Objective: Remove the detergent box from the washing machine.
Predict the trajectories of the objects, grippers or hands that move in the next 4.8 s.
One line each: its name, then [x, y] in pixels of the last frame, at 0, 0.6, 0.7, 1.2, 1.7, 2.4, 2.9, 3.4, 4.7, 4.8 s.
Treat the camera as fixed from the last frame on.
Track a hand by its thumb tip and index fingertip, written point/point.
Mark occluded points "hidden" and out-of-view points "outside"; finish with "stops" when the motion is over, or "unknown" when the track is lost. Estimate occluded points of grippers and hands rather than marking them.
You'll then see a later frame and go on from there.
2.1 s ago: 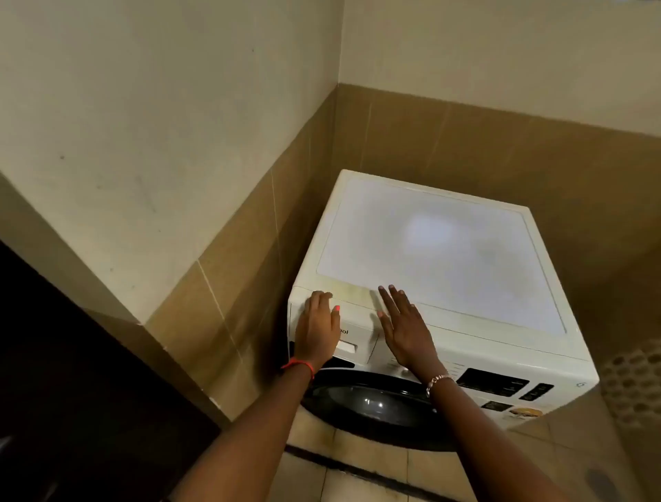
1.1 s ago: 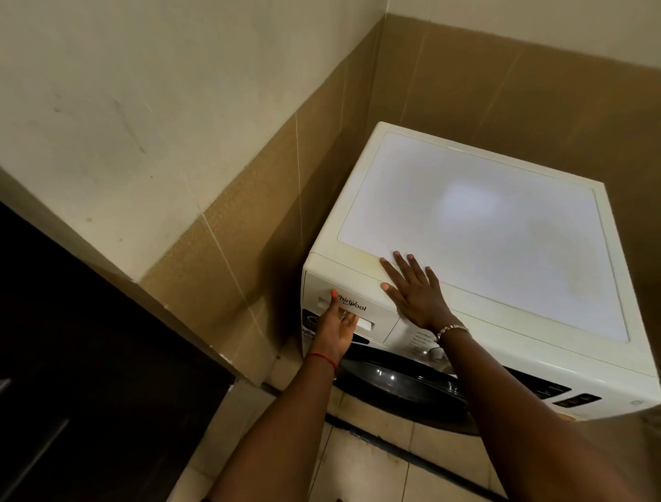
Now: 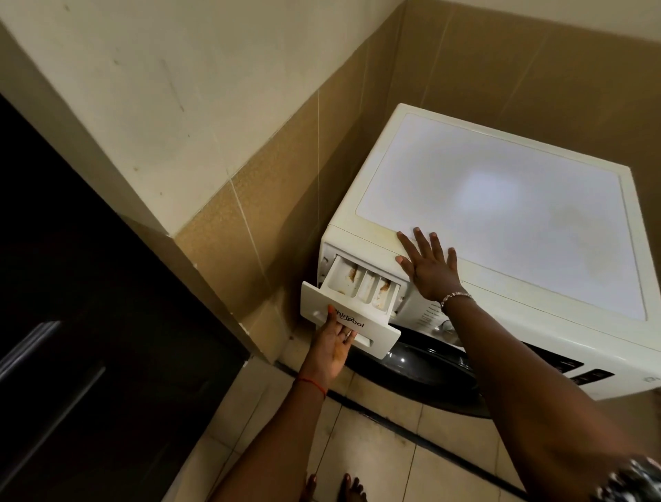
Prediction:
white detergent drawer: [356, 298] [351, 306] [349, 308] [348, 314] [349, 312] [347, 312] [343, 325] [341, 329] [429, 379] [464, 390]
left hand: [334, 309]/[344, 307] [325, 325]/[338, 325] [324, 327]/[337, 328] [322, 336]/[333, 336] [322, 337]/[332, 338] [319, 338]/[332, 339] [302, 345]/[323, 349] [313, 355]/[313, 359] [362, 366]/[361, 348] [396, 364]/[387, 342]
right hand: [402, 258]/[403, 233] [403, 263]/[408, 239] [403, 264]/[408, 240] [403, 290]/[404, 255] [377, 297]/[387, 277] [372, 294]/[381, 287] [376, 319]/[400, 293] [373, 333]/[368, 327] [559, 386]/[544, 379] [609, 410]/[591, 402]

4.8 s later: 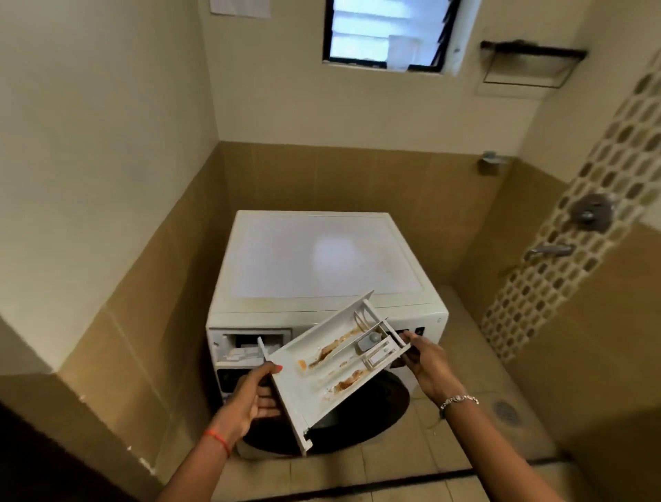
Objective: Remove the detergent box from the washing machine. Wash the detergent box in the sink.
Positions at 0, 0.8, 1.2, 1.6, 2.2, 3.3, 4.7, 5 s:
white detergent drawer: [333, 366] [605, 391] outside outside outside outside outside outside
left hand: [285, 371]/[281, 371] [549, 344]/[534, 361] outside outside outside outside outside outside
right hand: [407, 338]/[398, 339] outside outside outside outside outside outside outside

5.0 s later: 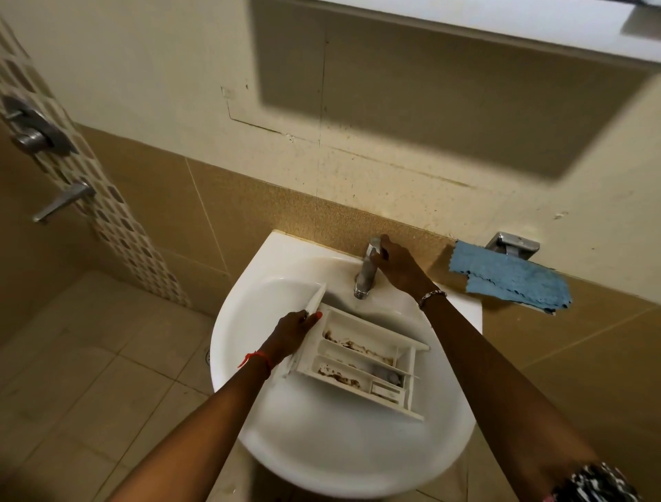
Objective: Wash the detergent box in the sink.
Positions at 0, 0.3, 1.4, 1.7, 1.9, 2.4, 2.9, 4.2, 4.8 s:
right hand: [374, 250]/[377, 240] [394, 250]/[386, 253] [357, 305]/[348, 302] [348, 306]/[340, 309] [327, 330]/[326, 337] [378, 345]/[386, 354] [355, 300]/[350, 297] [365, 304]/[356, 307] [333, 340]/[327, 347]

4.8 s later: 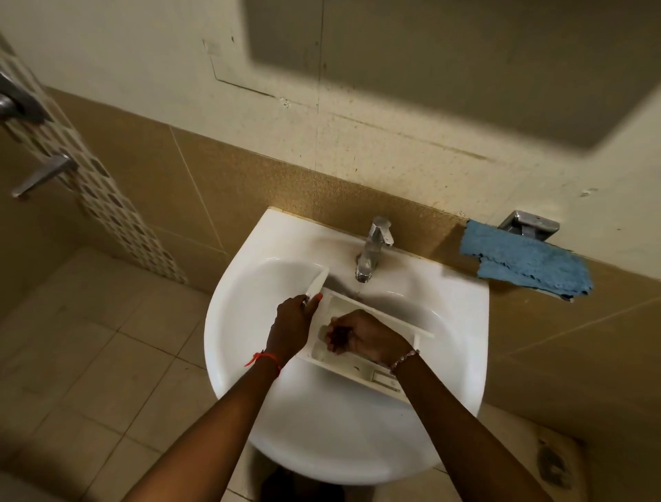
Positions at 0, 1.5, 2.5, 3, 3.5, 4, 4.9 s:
left hand: [317, 292]/[314, 309] [317, 291]/[314, 309] [317, 292]/[315, 310] [316, 293]/[315, 307] [316, 294]/[315, 310] [317, 292]/[312, 311] [304, 292]/[304, 322]
right hand: [333, 324]/[327, 333] [367, 320]/[357, 324] [355, 289]/[343, 296] [352, 289]/[352, 284] [346, 317]/[347, 335] [354, 288]/[351, 283] [367, 290]/[354, 289]

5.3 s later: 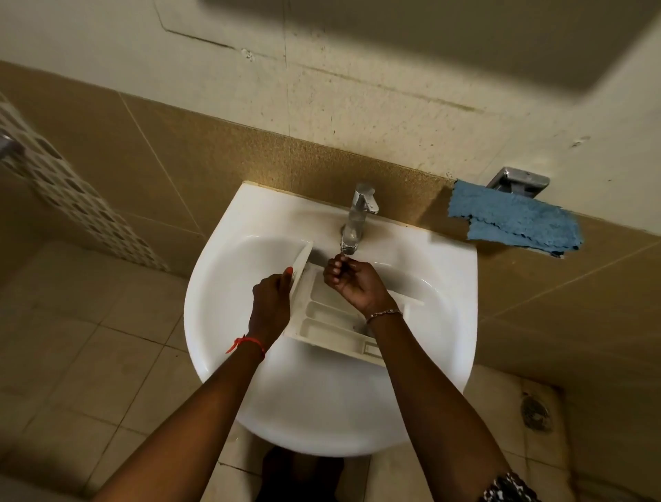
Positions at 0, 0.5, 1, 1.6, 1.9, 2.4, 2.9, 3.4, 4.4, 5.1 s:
white detergent drawer: [347, 317] [348, 319] [349, 317] [348, 322] [345, 316] [343, 314] [339, 312] [341, 314] [336, 313] [325, 313]
left hand: [288, 267]/[289, 297] [288, 269]/[290, 298] [294, 270]/[295, 298] [287, 265]/[293, 286] [277, 258]/[299, 268] [279, 260]/[295, 277] [278, 262]/[295, 280] [278, 259]/[296, 280] [278, 267]/[295, 281] [271, 315]/[273, 291]
right hand: [336, 263]/[341, 262] [377, 322]/[383, 339] [398, 315]/[401, 321] [415, 327]/[420, 319] [410, 331]/[413, 319] [394, 257]/[380, 258] [345, 262]/[341, 252] [342, 266]/[358, 256] [354, 259]/[337, 258] [348, 263]/[344, 253]

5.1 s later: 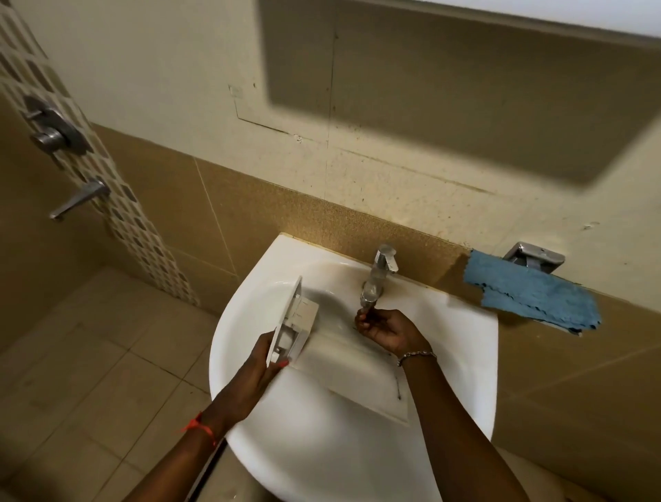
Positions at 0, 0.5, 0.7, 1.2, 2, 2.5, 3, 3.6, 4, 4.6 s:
white detergent drawer: [339, 362] [330, 375] stops
left hand: [288, 358]/[294, 335] [282, 327]/[297, 351] [284, 317]/[288, 342] [299, 327]/[291, 296] [303, 329]/[295, 295] [303, 330]/[296, 297] [304, 330]/[296, 299] [290, 319]/[286, 298] [285, 317]/[287, 299] [283, 319]/[284, 298]
right hand: [366, 317]/[363, 307] [353, 317]/[358, 309] [352, 317]/[360, 309] [340, 328]/[329, 341] [344, 317]/[336, 319] [364, 307]/[355, 303] [378, 349]/[375, 357] [357, 313]/[352, 308] [321, 311]/[311, 313] [362, 316]/[358, 309]

